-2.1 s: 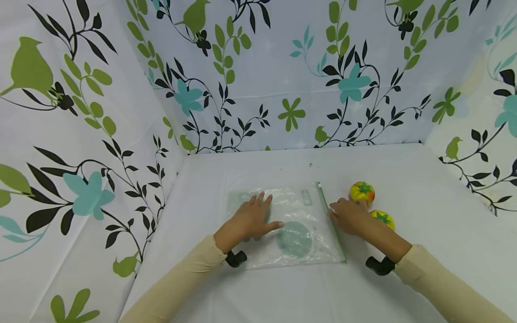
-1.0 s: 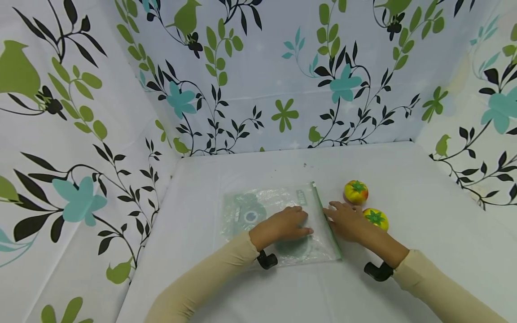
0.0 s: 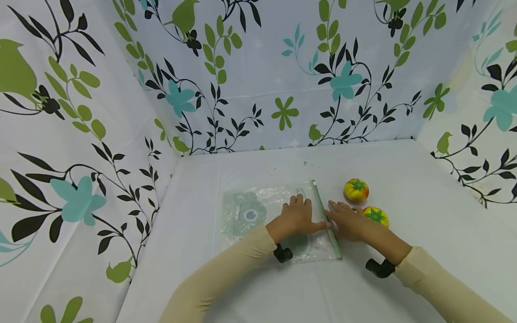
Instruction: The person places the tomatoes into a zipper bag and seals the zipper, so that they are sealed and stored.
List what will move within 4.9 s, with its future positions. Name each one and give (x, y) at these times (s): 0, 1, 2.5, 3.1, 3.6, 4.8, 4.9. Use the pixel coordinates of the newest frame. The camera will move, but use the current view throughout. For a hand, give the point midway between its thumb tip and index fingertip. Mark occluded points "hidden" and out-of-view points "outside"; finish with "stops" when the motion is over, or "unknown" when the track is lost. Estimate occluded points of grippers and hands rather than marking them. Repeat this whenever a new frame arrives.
left hand: (313, 215) (307, 214) (284, 217) stops
right hand: (323, 222) (321, 226) (322, 225) (322, 214) (344, 186) (356, 192) (356, 192)

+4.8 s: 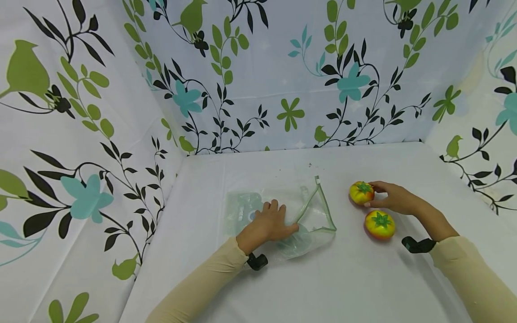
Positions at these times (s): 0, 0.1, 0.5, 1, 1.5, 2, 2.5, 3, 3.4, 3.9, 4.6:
yellow-red toy tomato: (361, 193) (361, 193) (361, 193) (352, 194) (337, 201) (326, 210) (319, 211) (313, 209) (307, 207) (300, 203) (296, 195)
right hand: (362, 195) (362, 195) (361, 195) (353, 195) (337, 201) (326, 210) (317, 210) (311, 209) (310, 214) (305, 214) (300, 212)

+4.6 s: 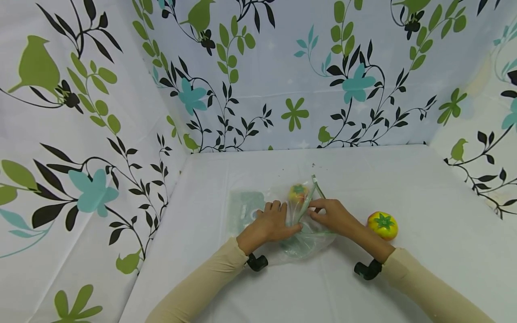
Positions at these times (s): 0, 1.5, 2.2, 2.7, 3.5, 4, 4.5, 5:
yellow-red toy tomato: (383, 225) (383, 225) (383, 225) (383, 227) (382, 228) (376, 220) (360, 214) (343, 211)
right hand: (303, 212) (355, 199) (383, 220) (384, 227) (383, 227) (377, 221) (361, 214) (343, 211)

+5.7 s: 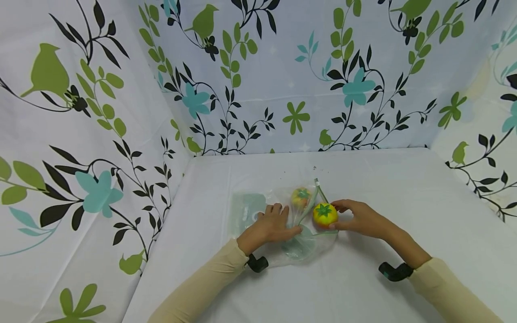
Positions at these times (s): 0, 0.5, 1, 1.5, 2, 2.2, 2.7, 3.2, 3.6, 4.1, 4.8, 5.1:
clear zipper bag with green print: (282, 226) (281, 226) (281, 226) (281, 227) (282, 227) (282, 227) (281, 229) (281, 229) (282, 229) (282, 229) (281, 233) (283, 240)
yellow-red toy tomato: (325, 215) (317, 218) (312, 221) (311, 222) (313, 221) (314, 221) (315, 221) (315, 221) (315, 221) (315, 221) (318, 221) (319, 218)
right hand: (325, 216) (317, 217) (311, 220) (311, 221) (314, 221) (319, 220) (339, 235) (326, 258) (324, 256) (321, 252) (326, 251) (334, 245)

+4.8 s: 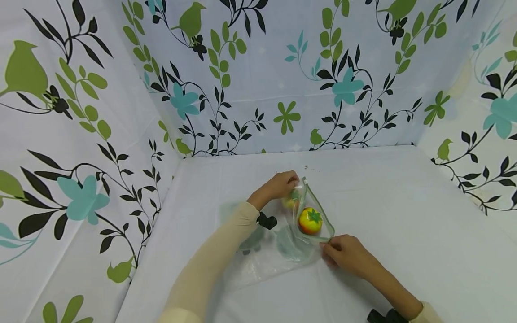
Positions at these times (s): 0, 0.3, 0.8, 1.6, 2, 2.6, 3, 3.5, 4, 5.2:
clear zipper bag with green print: (274, 233) (277, 241) (279, 246) stops
yellow-red toy tomato: (292, 200) (288, 203) (281, 208) (277, 216) (277, 217) (274, 218) stops
yellow-red toy tomato: (310, 221) (311, 218) (308, 213) (305, 216) (304, 221) (301, 220) (301, 222) stops
left hand: (293, 182) (287, 183) (272, 186) (260, 191) (253, 190) (248, 193) (251, 188) (253, 188) (250, 192) (252, 193)
right hand: (319, 250) (327, 244) (331, 230) (330, 218) (336, 216) (334, 216) (334, 217) (335, 218) (336, 218) (260, 194)

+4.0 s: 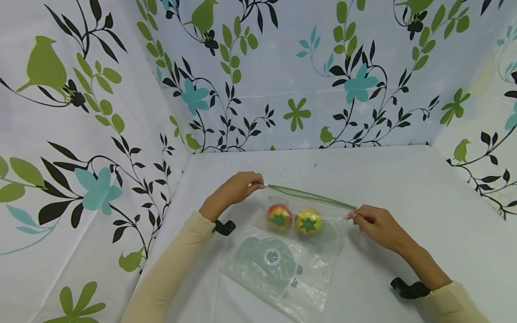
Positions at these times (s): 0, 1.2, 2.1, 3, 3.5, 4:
right hand: (346, 218) (268, 192) (264, 189) (289, 196) (312, 202) (333, 203)

